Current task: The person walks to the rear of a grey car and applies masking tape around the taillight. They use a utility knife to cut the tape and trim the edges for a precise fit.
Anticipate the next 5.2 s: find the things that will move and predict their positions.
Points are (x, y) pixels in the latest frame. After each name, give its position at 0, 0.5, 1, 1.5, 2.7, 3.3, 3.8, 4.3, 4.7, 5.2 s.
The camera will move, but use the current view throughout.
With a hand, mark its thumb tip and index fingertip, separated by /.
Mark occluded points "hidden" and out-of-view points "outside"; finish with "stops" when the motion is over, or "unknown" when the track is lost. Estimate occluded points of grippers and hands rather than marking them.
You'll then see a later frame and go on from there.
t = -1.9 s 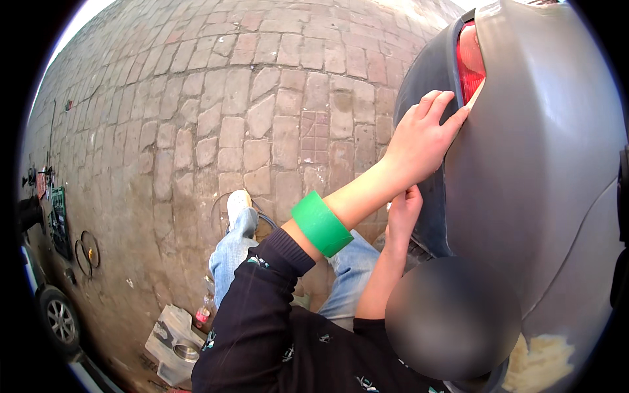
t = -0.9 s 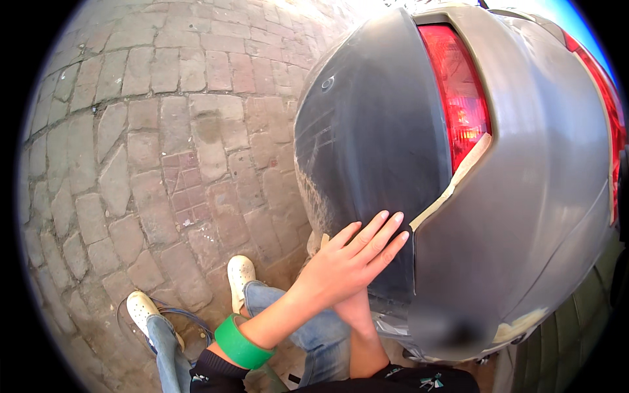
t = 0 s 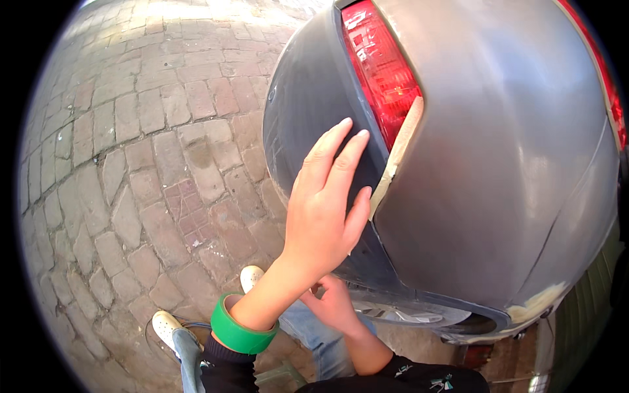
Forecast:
roll of cream masking tape: (295, 265) (286, 286) (275, 378) (198, 387) (298, 392) (512, 339) (513, 352) (500, 366) (500, 374) outside
left hand: (354, 188)/(360, 140) (275, 310)/(250, 279) (286, 385)/(281, 372) outside outside (505, 358)/(481, 368) (510, 363)/(502, 365) (498, 373)/(493, 375) (498, 379)/(495, 381) outside
right hand: (294, 285)/(307, 286) (279, 320)/(291, 314) outside/(334, 385) (287, 376)/(281, 360) outside outside outside outside outside outside

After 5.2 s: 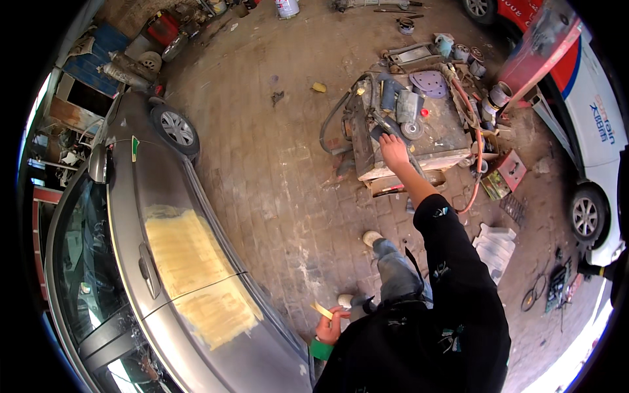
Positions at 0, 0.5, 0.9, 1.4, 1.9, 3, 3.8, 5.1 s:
roll of cream masking tape: (322, 311) (328, 305) (341, 327) (376, 376) (408, 391) outside outside outside
utility knife: hidden hidden (376, 144) (350, 276) outside outside outside outside
left hand: (335, 314)/(338, 308) (343, 305)/(345, 301) (353, 323)/(356, 318) (384, 370)/(382, 365) (407, 391)/(406, 387) outside outside outside
right hand: (385, 147)/(384, 141) (380, 141)/(383, 139) (383, 144)/(384, 143) (351, 276)/(349, 272) outside outside outside outside

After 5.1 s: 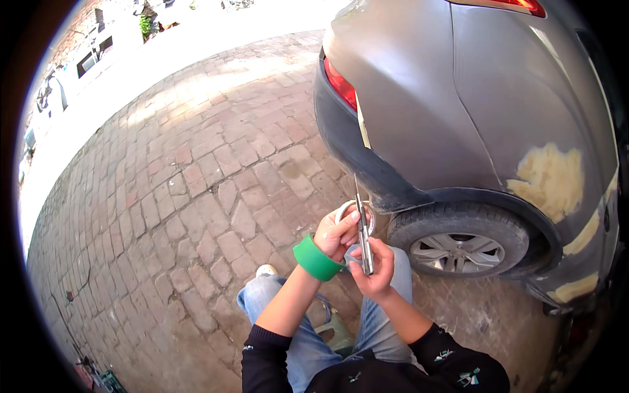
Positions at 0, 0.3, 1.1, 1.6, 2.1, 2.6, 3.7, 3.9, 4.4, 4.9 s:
roll of cream masking tape: (354, 218) (352, 178) (342, 187) (349, 197) (349, 197) (346, 197) stops
utility knife: (364, 234) (368, 196) (354, 165) (367, 169) (369, 172) (367, 173) (366, 175) (365, 176) (364, 179) (366, 185)
left hand: (357, 212)/(366, 210) (363, 179)/(368, 173) (354, 186)/(358, 180) (363, 199)/(363, 186) (363, 198)/(364, 186) (359, 196)/(362, 187) (357, 197)/(361, 188) stops
right hand: (349, 260)/(369, 238) (353, 204)/(362, 193) (349, 165)/(355, 152) (365, 156)/(367, 147) (369, 157)/(366, 147) (368, 157)/(364, 146) (368, 158)/(364, 149) (367, 159)/(364, 150) (367, 161)/(363, 154) (370, 166)/(367, 158)

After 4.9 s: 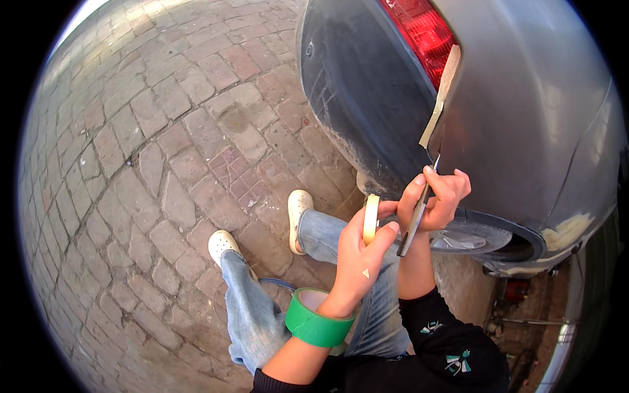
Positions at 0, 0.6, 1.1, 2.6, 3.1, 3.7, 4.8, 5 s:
roll of cream masking tape: (371, 219) (383, 220) (371, 215) (274, 262) (274, 261) (309, 187) (326, 105) (334, 93)
utility knife: (418, 210) (426, 190) (420, 182) (418, 164) (416, 161) (373, 136) (392, 89) (398, 84)
left hand: (395, 227)/(393, 207) (407, 229)/(401, 196) (390, 220)/(395, 195) (271, 266)/(291, 263) (279, 267)/(293, 263) (350, 189)/(344, 167) (356, 113)/(356, 103) (364, 104)/(363, 93)
right hand: (422, 174)/(428, 168) (427, 155)/(432, 148) (424, 142)/(427, 135) (432, 125)/(431, 124) (429, 121)/(430, 119) (380, 122)/(387, 107) (400, 96)/(400, 80) (404, 99)/(402, 84)

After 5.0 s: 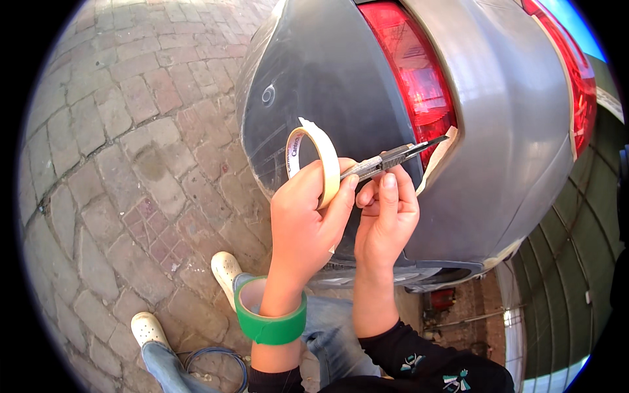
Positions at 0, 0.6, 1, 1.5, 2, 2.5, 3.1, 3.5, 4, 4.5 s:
roll of cream masking tape: (313, 165) (291, 178) (295, 161) (313, 162) (313, 157) stops
utility knife: (387, 160) (374, 177) (377, 160) (391, 161) (392, 160) (388, 163) stops
left hand: (350, 182)/(349, 169) (332, 197)/(330, 186) (335, 181)/(335, 171) (355, 178)/(352, 167) (354, 175)/(349, 167) (349, 170)/(343, 163) (347, 168)/(344, 162) (350, 170)/(347, 164) stops
right hand: (391, 176)/(384, 156) (395, 176)/(373, 157) (385, 168)/(371, 146) (397, 170)/(382, 152) (394, 170)/(382, 154) (389, 172)/(378, 163) stops

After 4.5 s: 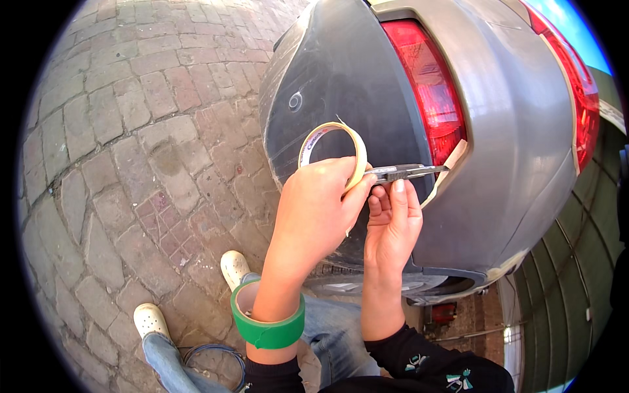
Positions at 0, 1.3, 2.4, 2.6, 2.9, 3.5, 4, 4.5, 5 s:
left hand: (368, 178)/(364, 170) (364, 179)/(360, 173) (364, 180)/(361, 172) (366, 181)/(362, 173) (366, 181)/(360, 173) (364, 181)/(359, 174) (369, 182)/(358, 178) (368, 182)/(358, 178) (370, 183)/(356, 186)

